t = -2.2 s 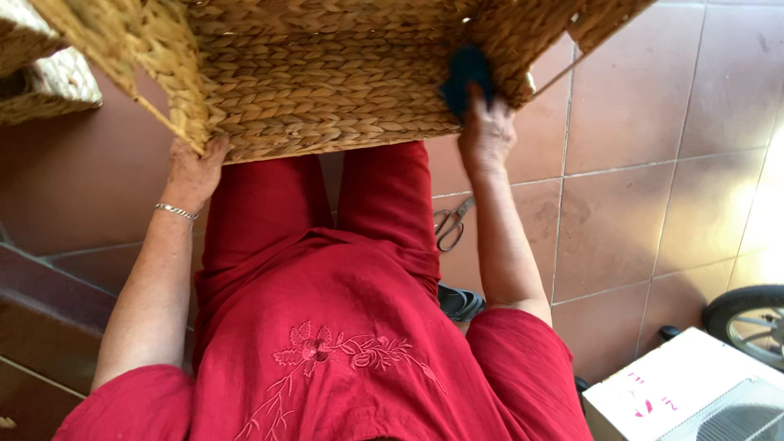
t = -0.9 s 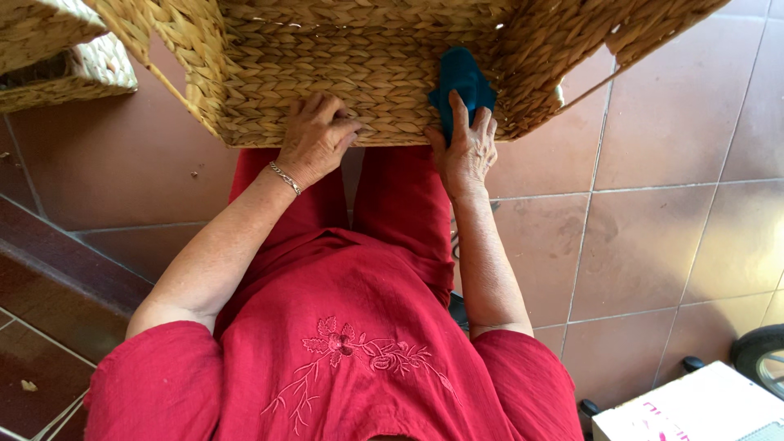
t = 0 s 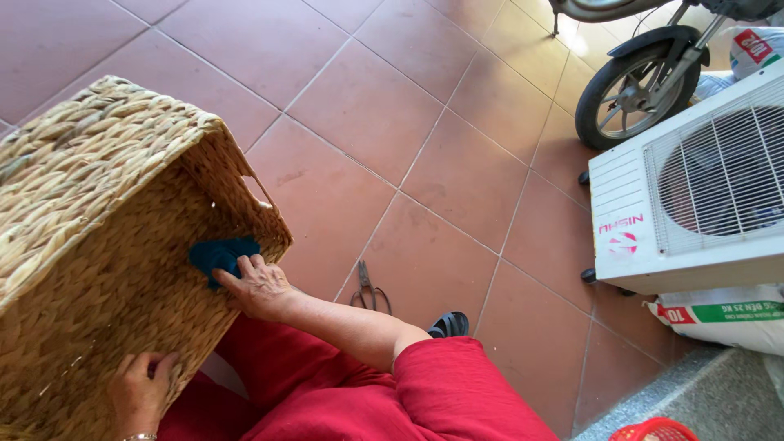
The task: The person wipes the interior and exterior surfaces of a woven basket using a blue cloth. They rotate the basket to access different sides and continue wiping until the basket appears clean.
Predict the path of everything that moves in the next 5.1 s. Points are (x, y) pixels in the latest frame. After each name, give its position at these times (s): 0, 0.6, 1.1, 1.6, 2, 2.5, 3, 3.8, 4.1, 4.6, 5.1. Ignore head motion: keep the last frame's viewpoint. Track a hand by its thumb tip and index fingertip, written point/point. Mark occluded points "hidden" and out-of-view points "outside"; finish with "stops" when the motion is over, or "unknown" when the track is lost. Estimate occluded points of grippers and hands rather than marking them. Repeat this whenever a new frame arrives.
large rectangular woven basket: (110, 257) (106, 260) (94, 264) (91, 268) (80, 273) (101, 215) (107, 198) (62, 217) (73, 215) (106, 201) (97, 199)
blue cloth: (223, 257) (223, 257) (227, 253) (230, 250) (231, 246) (163, 259) (183, 211) (105, 287) (107, 287) (75, 327) (205, 182)
left hand: (174, 354)/(164, 360) (169, 363)/(170, 359) (180, 351)/(181, 344) (188, 347)/(183, 346) (191, 344)/(184, 334) (194, 342)/(153, 326) (187, 336)/(147, 320) (128, 401)/(109, 407) (86, 400)/outside (110, 384)/(39, 391) (103, 381)/(45, 389)
right hand: (231, 308)/(212, 274) (231, 307)/(213, 273) (235, 302)/(217, 267) (239, 298)/(221, 262) (242, 291)/(225, 258) (187, 287)/(160, 271) (210, 227)/(185, 202) (146, 300)/(108, 292) (147, 305)/(108, 296) (125, 322)/(85, 322) (218, 200)/(196, 183)

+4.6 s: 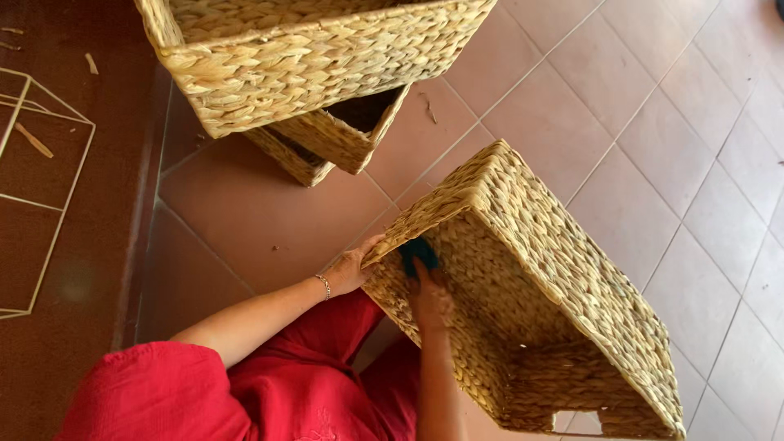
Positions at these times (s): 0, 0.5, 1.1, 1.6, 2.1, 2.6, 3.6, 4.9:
large rectangular woven basket: (514, 300) (515, 293) (508, 289) (530, 284) (600, 244) (580, 270) (515, 305) (484, 293)
blue cloth: (418, 255) (507, 340) (511, 366) (515, 390) (450, 334) (400, 335) (456, 308) (484, 334)
left hand: (372, 271)/(383, 235) (375, 265)/(382, 235) (382, 266)/(381, 232) (401, 251)/(407, 214) (502, 154)/(548, 118) (607, 201)/(642, 188) (428, 271)/(463, 237) (403, 268)/(421, 234)
right hand: (413, 284)/(419, 260) (491, 349)/(506, 331) (508, 341)/(524, 331) (520, 390)/(530, 380) (471, 346)/(461, 334) (426, 338)/(414, 328) (442, 316)/(460, 302) (466, 351)/(494, 341)

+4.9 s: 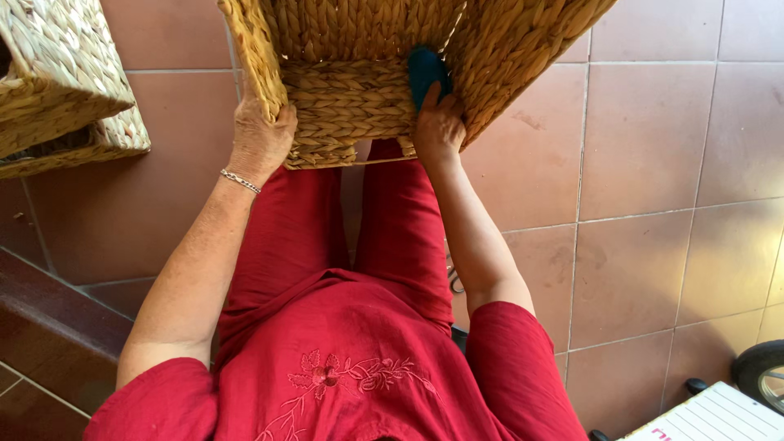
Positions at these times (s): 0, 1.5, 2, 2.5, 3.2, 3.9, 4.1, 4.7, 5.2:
large rectangular woven basket: (380, 37) outside outside outside outside outside outside outside outside
blue cloth: (428, 76) (319, 69) (326, 52) (372, 30) (431, 81) (348, 39) (319, 43) (342, 40) (407, 50)
left hand: (286, 105)/(249, 53) (299, 92)/(262, 19) (303, 87)/(264, 20) (299, 89)/(262, 21) (295, 93)/(255, 18) (301, 105)/(268, 38) (298, 103)/(260, 31) (301, 101)/(266, 29) (298, 98)/(264, 24)
right hand: (426, 110)/(441, 72) (323, 116)/(305, 81) (325, 97)/(317, 57) (388, 53)/(382, 22) (433, 114)/(446, 85) (342, 69)/(350, 57) (318, 81)/(313, 54) (344, 91)/(345, 57) (411, 85)/(415, 52)

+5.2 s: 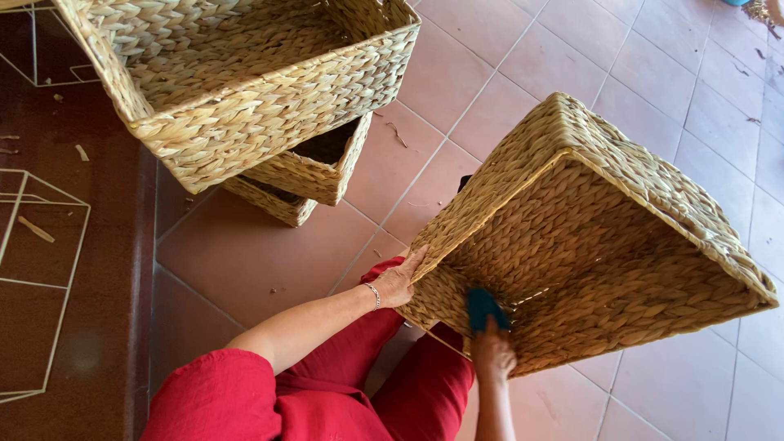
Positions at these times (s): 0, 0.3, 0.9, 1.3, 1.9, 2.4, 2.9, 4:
large rectangular woven basket: (576, 239) (567, 239) (575, 234) (567, 247) (560, 248) (556, 240) (562, 244) (565, 243)
blue cloth: (485, 310) (457, 277) (456, 293) (453, 293) (734, 190) (684, 176) (721, 317) (773, 350)
left hand: (409, 286)/(424, 242) (407, 285)/(424, 243) (426, 285)/(427, 234) (569, 190)/(605, 122) (549, 158)/(609, 132) (545, 159)/(599, 128) (599, 165)/(602, 131) (565, 123)/(572, 132)
right hand: (474, 332)/(489, 315) (441, 299)/(456, 287) (453, 312)/(464, 293) (445, 318)/(455, 297) (644, 253)/(690, 224) (673, 236)/(696, 194) (660, 325)/(732, 337) (701, 332)/outside

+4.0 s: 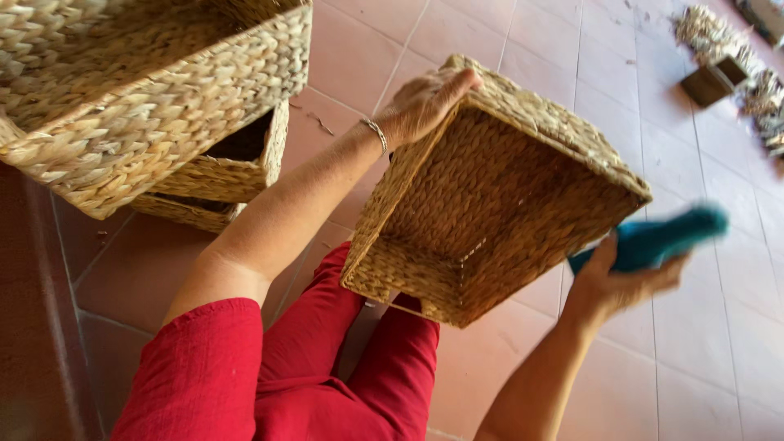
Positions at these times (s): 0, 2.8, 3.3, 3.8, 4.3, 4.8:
large rectangular woven basket: (484, 190) hidden hidden (458, 207) (473, 215) (481, 219)
blue cloth: (652, 240) (414, 315) (594, 261) (480, 313) (639, 272) (460, 113)
right hand: (602, 240)/(671, 248) (419, 346)/(427, 314) (580, 260)/(638, 256) (461, 319)/(498, 317) (604, 282)/(662, 283) (438, 142)/(464, 97)

